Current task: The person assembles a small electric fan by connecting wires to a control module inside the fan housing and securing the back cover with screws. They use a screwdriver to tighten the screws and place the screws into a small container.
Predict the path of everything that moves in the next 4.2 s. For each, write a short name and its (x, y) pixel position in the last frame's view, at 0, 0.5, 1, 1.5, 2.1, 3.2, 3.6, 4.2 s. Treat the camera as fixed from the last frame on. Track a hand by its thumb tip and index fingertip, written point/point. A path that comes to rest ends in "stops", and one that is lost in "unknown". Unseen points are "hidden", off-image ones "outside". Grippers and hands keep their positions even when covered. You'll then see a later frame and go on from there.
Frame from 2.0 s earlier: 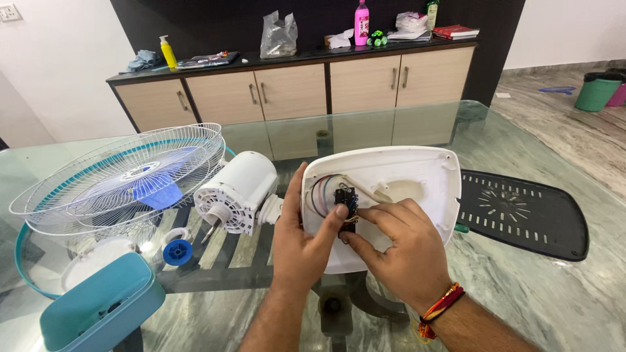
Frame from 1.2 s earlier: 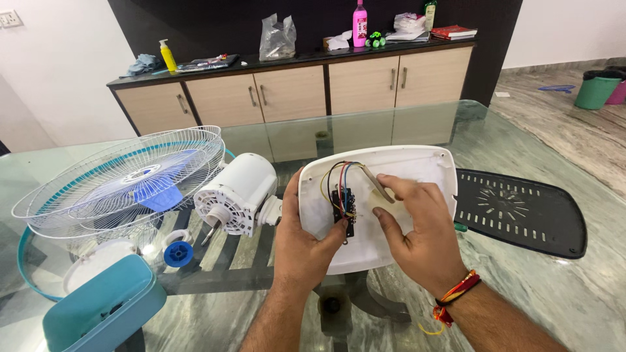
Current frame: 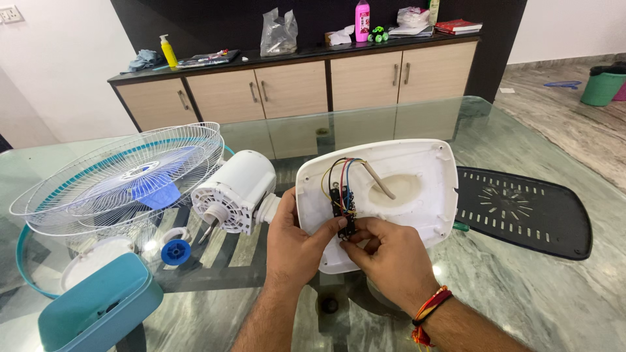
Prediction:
white fan base with motor: (376, 200) (372, 198) (372, 195) (386, 197) (362, 189) (358, 197) stops
black wired switch module: (343, 209) (341, 207) (339, 203) (348, 204) (327, 191) (327, 201) stops
teal plastic container: (100, 306) (100, 306) (100, 306) (100, 306) (273, 255) (377, 296) (382, 289) (382, 289)
left hand: (340, 222)/(320, 192) (338, 217)/(320, 194) (336, 216)/(320, 214) (345, 217)/(329, 214) (324, 216)/(311, 214) (326, 211)/(315, 205) stops
right hand: (347, 247)/(350, 226) (344, 241)/(349, 222) (354, 235)/(371, 232) (164, 304)/(153, 277) (328, 269)/(328, 250) (400, 295)/(400, 293) (401, 279)/(396, 281) (400, 269)/(397, 270)

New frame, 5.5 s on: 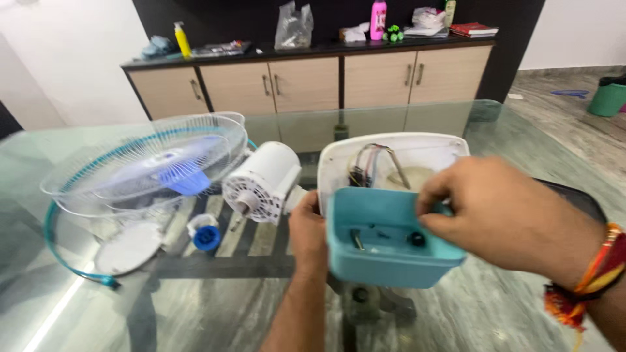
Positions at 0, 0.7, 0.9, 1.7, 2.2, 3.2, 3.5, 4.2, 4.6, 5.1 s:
white fan base with motor: (391, 168) (394, 187) (392, 186) (399, 187) (398, 187) (399, 187) (399, 186) (400, 186) (398, 183) (397, 181)
black wired switch module: (358, 178) (356, 190) (355, 185) (363, 190) stops
teal plastic container: (393, 237) (162, 300) stops
right hand: (420, 221)/(422, 219) (201, 255)/(200, 258) (295, 232)/(293, 231) (370, 228)/(369, 222) (371, 225)/(368, 219) (370, 226)/(367, 218) (370, 226)/(367, 217) (367, 225)/(364, 218) (380, 210)/(379, 203) (367, 175)/(365, 170)

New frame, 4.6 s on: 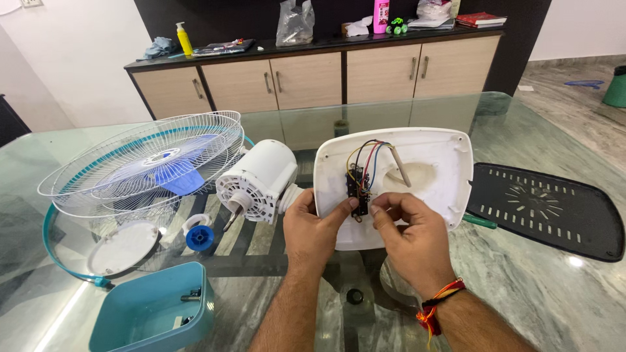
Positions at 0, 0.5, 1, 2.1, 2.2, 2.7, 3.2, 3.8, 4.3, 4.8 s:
white fan base with motor: (393, 184) (393, 182) (391, 181) (387, 181) (387, 182) (384, 180) (370, 187) (372, 189) (375, 192) (378, 195)
black wired switch module: (358, 192) (357, 190) (354, 189) (352, 190) (352, 191) (351, 191) (342, 201) (345, 201) (347, 201) (351, 204)
left hand: (355, 201)/(340, 200) (353, 200)/(339, 198) (352, 199)/(337, 196) (350, 200)/(337, 193) (350, 200)/(338, 194) (348, 199)/(333, 195) (328, 178)/(316, 187) (330, 179)/(315, 190) (334, 182)/(319, 188) (339, 181)/(322, 187)
right hand: (376, 211)/(374, 204) (361, 176)/(358, 170) (362, 172)/(356, 165) (352, 169)/(346, 163) (354, 170)/(349, 165) (349, 169)/(344, 163) (342, 174)/(341, 174) (354, 177)/(345, 175) (470, 231)/(474, 217) (475, 216)/(475, 201)

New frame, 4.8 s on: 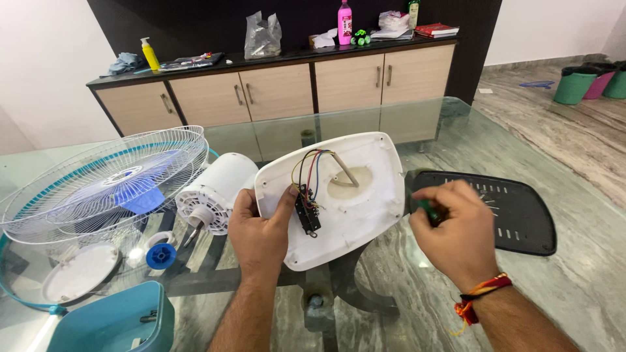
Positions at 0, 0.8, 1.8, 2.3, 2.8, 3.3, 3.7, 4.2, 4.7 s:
green screwdriver: (426, 208) (320, 252) (317, 205) (317, 206) (313, 206) (299, 200) (293, 197) (297, 193) (289, 200)
right hand: (419, 213)/(418, 200) (336, 279)/(332, 271) (333, 226)/(331, 215) (332, 227)/(330, 216) (329, 224)/(327, 211) (328, 219)/(319, 198) (326, 217)/(312, 198) (310, 197)/(332, 190) (306, 202)/(329, 203)

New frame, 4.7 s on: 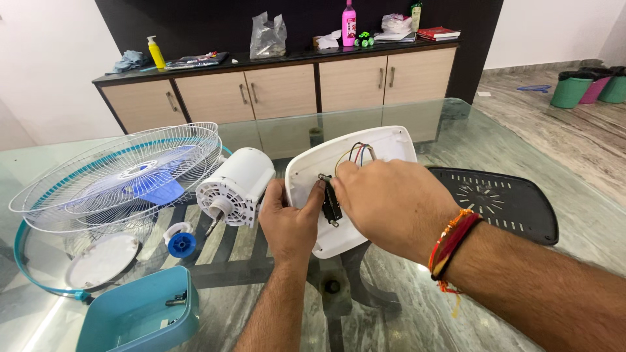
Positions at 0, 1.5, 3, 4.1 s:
green screwdriver: (332, 179) (339, 182) (345, 182) (346, 181)
right hand: (335, 188)/(356, 189) (341, 191)/(356, 178) (350, 179)/(348, 196) (349, 186)/(357, 187)

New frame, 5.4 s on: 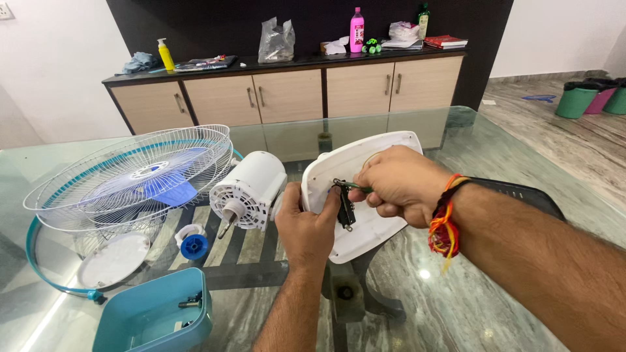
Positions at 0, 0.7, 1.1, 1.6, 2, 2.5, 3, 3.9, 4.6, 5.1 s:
white fan base with motor: (364, 196) (362, 195) (358, 192) (357, 196) (360, 199) (362, 199) (359, 199) (369, 200) (374, 198) (377, 199)
green screwdriver: (362, 189) (339, 185) (354, 193) (419, 218) (451, 238) (488, 249) (503, 259) stops
left hand: (335, 188)/(317, 195) (334, 187)/(315, 196) (328, 186)/(313, 198) (326, 184)/(310, 195) (315, 180)/(308, 201) (319, 193)/(305, 192) (323, 212)/(293, 203) (339, 228)/(317, 212) (344, 224)/(332, 216) (338, 224)/(315, 208)
right hand: (357, 178)/(354, 186) (347, 188)/(348, 190) (353, 177)/(344, 185) (407, 224)/(399, 210) (444, 248)/(435, 233) (460, 253)/(451, 240) (442, 241)/(438, 209) (403, 245)/(390, 238) (372, 218)/(364, 212) (380, 218)/(397, 200)

